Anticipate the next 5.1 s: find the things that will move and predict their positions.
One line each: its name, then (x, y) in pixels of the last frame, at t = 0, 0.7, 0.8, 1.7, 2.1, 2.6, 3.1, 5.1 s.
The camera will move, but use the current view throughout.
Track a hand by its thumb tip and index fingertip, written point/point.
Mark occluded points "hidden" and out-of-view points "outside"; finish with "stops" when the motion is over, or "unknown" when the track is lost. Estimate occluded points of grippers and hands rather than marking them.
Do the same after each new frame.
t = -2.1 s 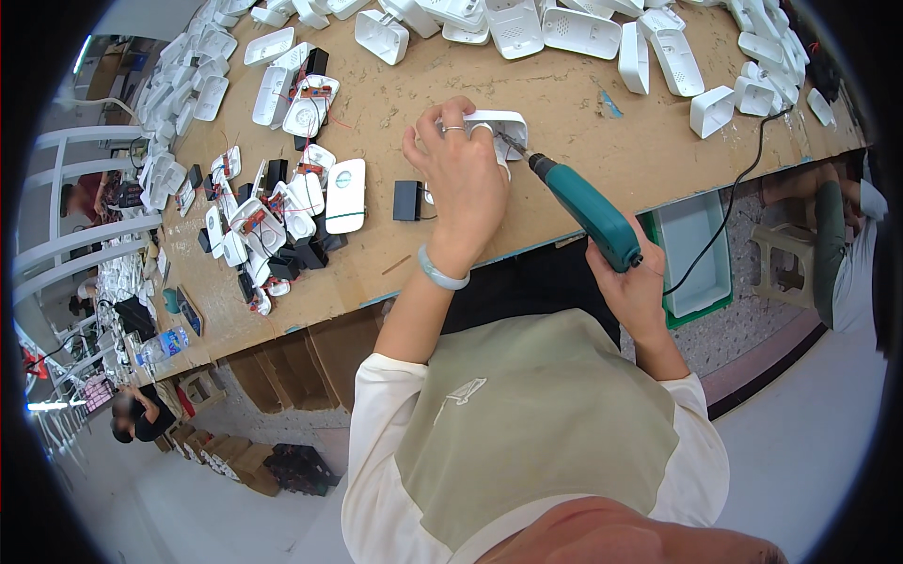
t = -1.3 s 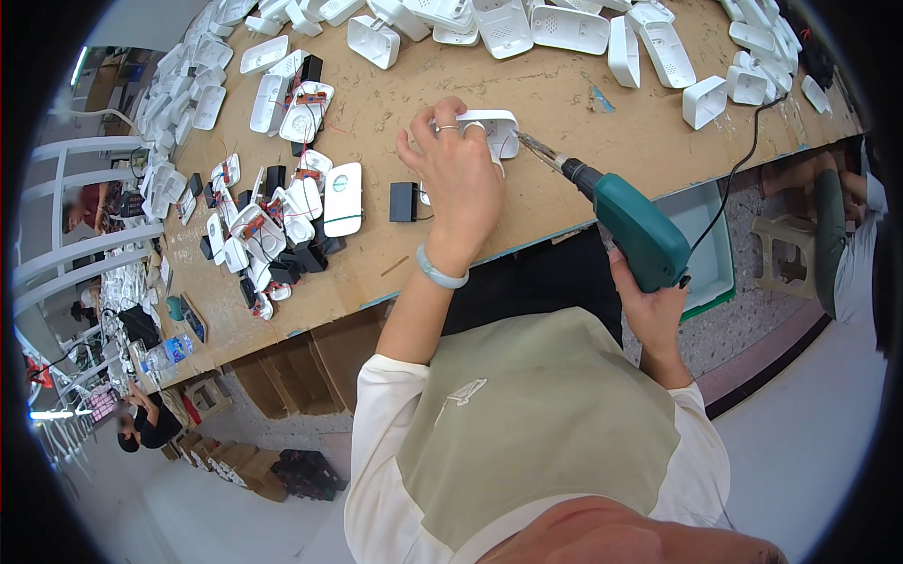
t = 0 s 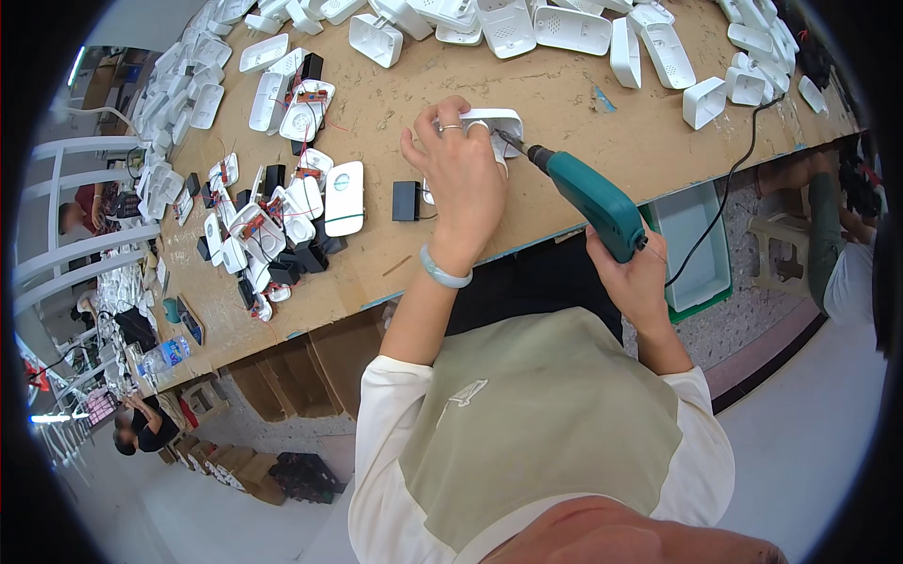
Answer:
teal soldering gun: (590, 197) (675, 237) (677, 238) (589, 199) (589, 195) (588, 196) (588, 194) (694, 222)
white plastic housing shell: (494, 130) (488, 130) (488, 129) (491, 129) (490, 127) (491, 129) (491, 128) (460, 213)
white cover with circuit board and black box: (457, 195) (457, 195) (457, 195) (457, 195) (457, 195) (457, 195) (457, 195) (470, 269)
left hand: (484, 150)/(480, 145) (484, 152)/(471, 141) (491, 153)/(474, 142) (478, 149)/(471, 131) (478, 149)/(471, 131) (476, 152)/(471, 131) (476, 151)/(471, 130) (450, 225)/(455, 205)
right hand: (592, 233)/(601, 213) (642, 259)/(655, 242) (643, 261)/(655, 245) (586, 230)/(595, 213) (586, 226)/(595, 209) (585, 227)/(597, 209) (589, 227)/(602, 202) (655, 248)/(672, 222)

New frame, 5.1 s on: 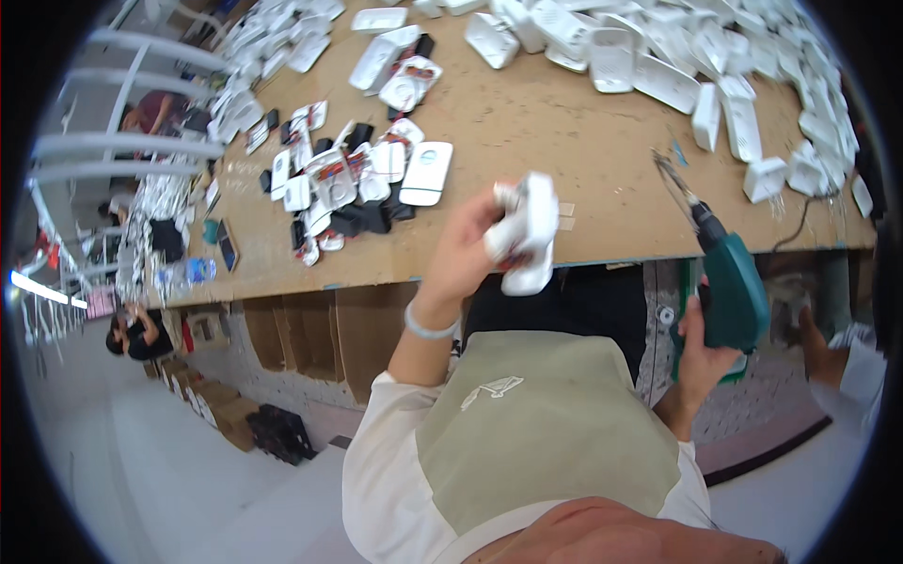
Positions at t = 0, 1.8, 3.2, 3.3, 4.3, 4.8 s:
teal soldering gun: (731, 282) (693, 197) (750, 276) (758, 286) (730, 272) (655, 278)
white plastic housing shell: (491, 39) (491, 39) (585, 99) (604, 136) (573, 178) (573, 178)
white cover with circuit board and black box: hidden hidden hidden hidden (484, 202) (504, 210)
white housing shell with plug prongs: (401, 38) (453, 74) (512, 112) stops
left hand: (522, 222)/(530, 207) (459, 79)/(433, 27) (575, 133)/(569, 127) (591, 176)/(591, 171) (474, 164)/(477, 154) (542, 201)/(539, 190)
right hand: (691, 298)/(711, 278) (659, 222)/(671, 208) (706, 286)/(729, 265) (714, 295)/(736, 276) (689, 288)/(710, 266) (640, 299)/(647, 291)

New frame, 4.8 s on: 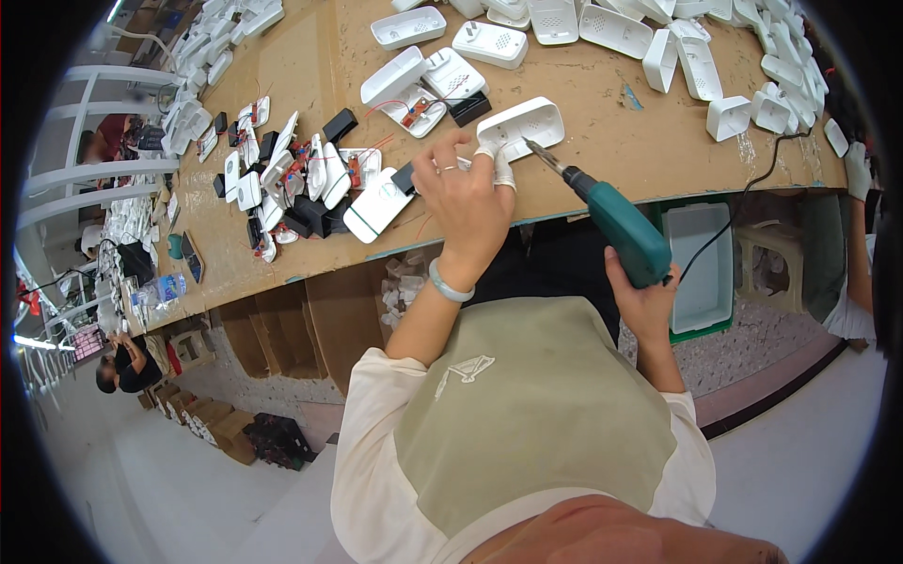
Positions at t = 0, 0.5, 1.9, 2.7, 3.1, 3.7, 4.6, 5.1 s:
teal soldering gun: (624, 228) (597, 213) (598, 210) (596, 208) (621, 215) (659, 231) (648, 229) (639, 231)
left hand: (494, 162)/(489, 150) (498, 164)/(488, 154) (496, 159)/(487, 150) (497, 159)/(488, 150) (497, 160)/(487, 151) (445, 248)/(423, 237) (476, 186)/(442, 159) (480, 160)/(475, 140)
right hand: (610, 251)/(616, 243) (593, 237)/(599, 215) (596, 237)/(603, 216) (596, 234)/(603, 215) (611, 245)/(617, 228) (629, 255)/(639, 247) (624, 248)/(630, 238) (617, 255)/(624, 245)

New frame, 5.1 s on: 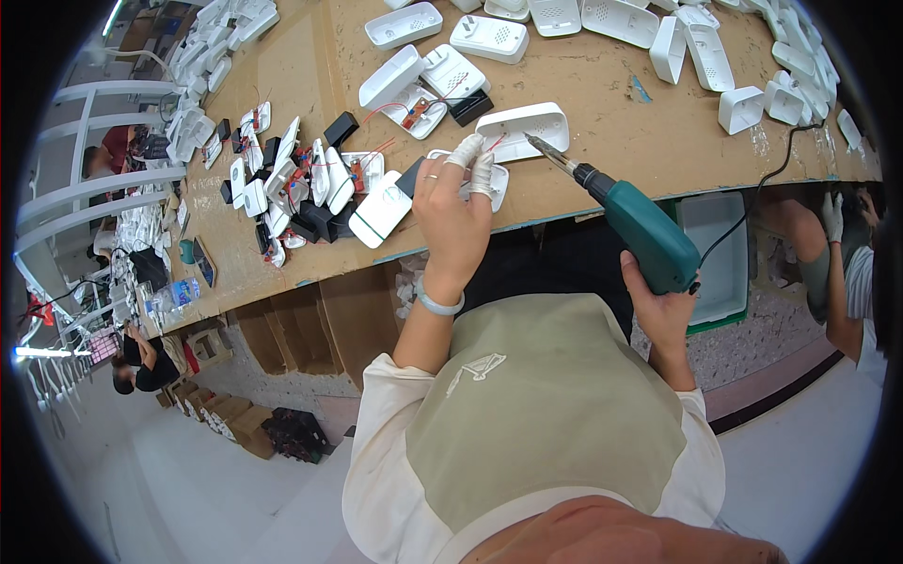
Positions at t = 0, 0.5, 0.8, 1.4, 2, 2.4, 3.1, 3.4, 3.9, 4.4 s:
teal soldering gun: (648, 231) (625, 217) (611, 209) (604, 205) (598, 207) (619, 213) (703, 239) (714, 231) (688, 231) (709, 225)
white plastic housing shell: (523, 131) (523, 131) (523, 131) (523, 131) (523, 131) (523, 131) (519, 150) (388, 317) hidden hidden
white cover with circuit board and black box: (467, 180) hidden hidden hidden hidden hidden (480, 204) (368, 339) hidden hidden
white plastic housing shell: (391, 78) (391, 78) (391, 78) (391, 78) (391, 78) (391, 78) (391, 78) (391, 78) (391, 78) (398, 59)
left hand: (483, 161)/(477, 140) (489, 154)/(481, 144) (496, 151)/(488, 140) (495, 149)/(488, 139) (497, 150)/(489, 139) (495, 150)/(488, 140) (486, 172)/(476, 161) (382, 320)/(382, 309) (425, 299)/(417, 297) (390, 97)/(394, 85)
right hand: (625, 256)/(632, 246) (611, 244)/(619, 230) (602, 236)/(609, 217) (600, 233)/(609, 215) (600, 240)/(607, 214) (610, 240)/(619, 216) (665, 255)/(683, 237) (669, 248)/(690, 227) (649, 255)/(674, 230) (665, 243)/(685, 223)

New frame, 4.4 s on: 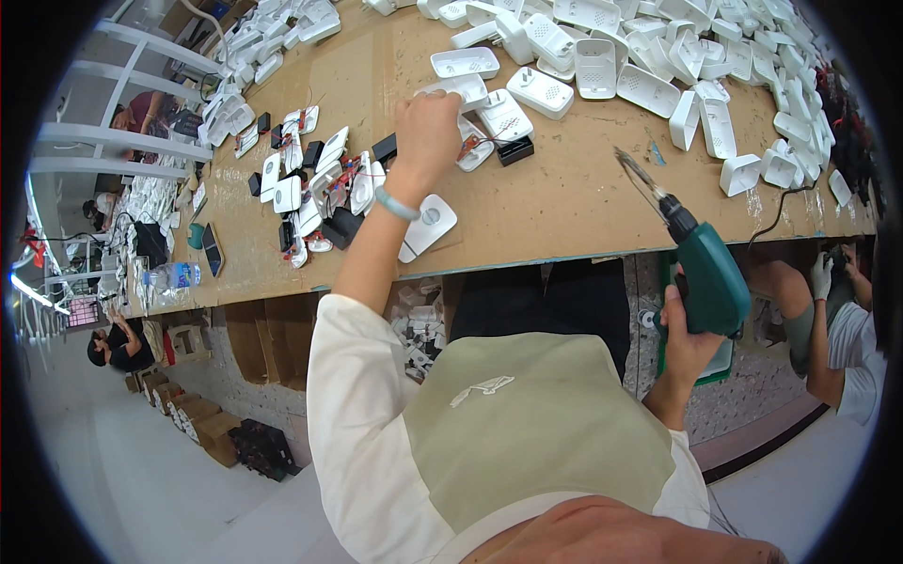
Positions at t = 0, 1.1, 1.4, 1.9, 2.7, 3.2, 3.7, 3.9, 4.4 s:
teal soldering gun: (708, 272) (711, 268) (708, 266) (708, 269) (663, 265) (676, 290) (671, 265) (660, 255) (656, 252)
white plastic housing shell: (459, 93) (568, 178) (568, 178) (568, 178) (579, 167) (577, 167) (584, 165) stops
white cover with circuit board and black box: (473, 145) (475, 152) (473, 151) (481, 159) (521, 239) (551, 239) (582, 240) stops
left hand: (445, 126)/(450, 116) (502, 137)/(498, 114) (499, 138)/(497, 132) (469, 125)/(471, 127) (564, 195)/(562, 194) (529, 202)/(533, 190) (574, 190)/(573, 187) (571, 183)/(568, 175) (571, 182)/(570, 173)
right hand: (671, 287)/(689, 270) (673, 286)/(695, 261) (672, 282)/(687, 268) (670, 284)/(686, 270) (645, 283)/(650, 280) (656, 301)/(664, 295) (654, 284)/(663, 276) (647, 277)/(657, 266) (645, 273)/(654, 258)

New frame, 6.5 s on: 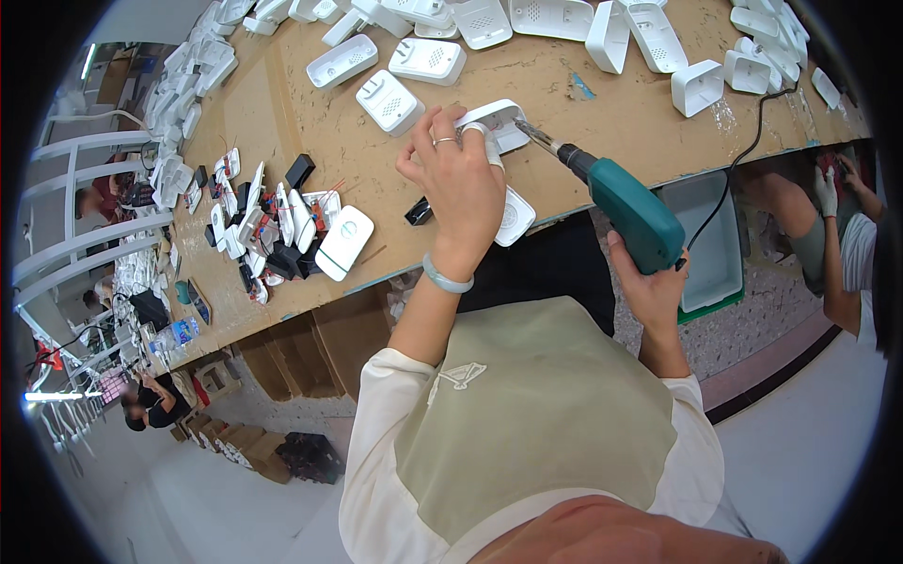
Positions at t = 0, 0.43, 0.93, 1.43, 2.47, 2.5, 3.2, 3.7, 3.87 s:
teal soldering gun: (632, 210) (650, 226) (653, 226) (618, 201) (605, 187) (606, 187) (603, 189) (623, 196) (620, 195)
left hand: (476, 158)/(476, 144) (508, 163)/(475, 121) (497, 181)/(496, 161) (479, 151)/(476, 135) stops
right hand: (611, 236)/(620, 226) (623, 247)/(630, 241) (622, 248)/(629, 243) (603, 228)/(611, 211) (599, 217)/(605, 195) (599, 217)/(605, 195) (597, 216)/(604, 196) (607, 223)/(613, 211) (605, 223)/(611, 212)

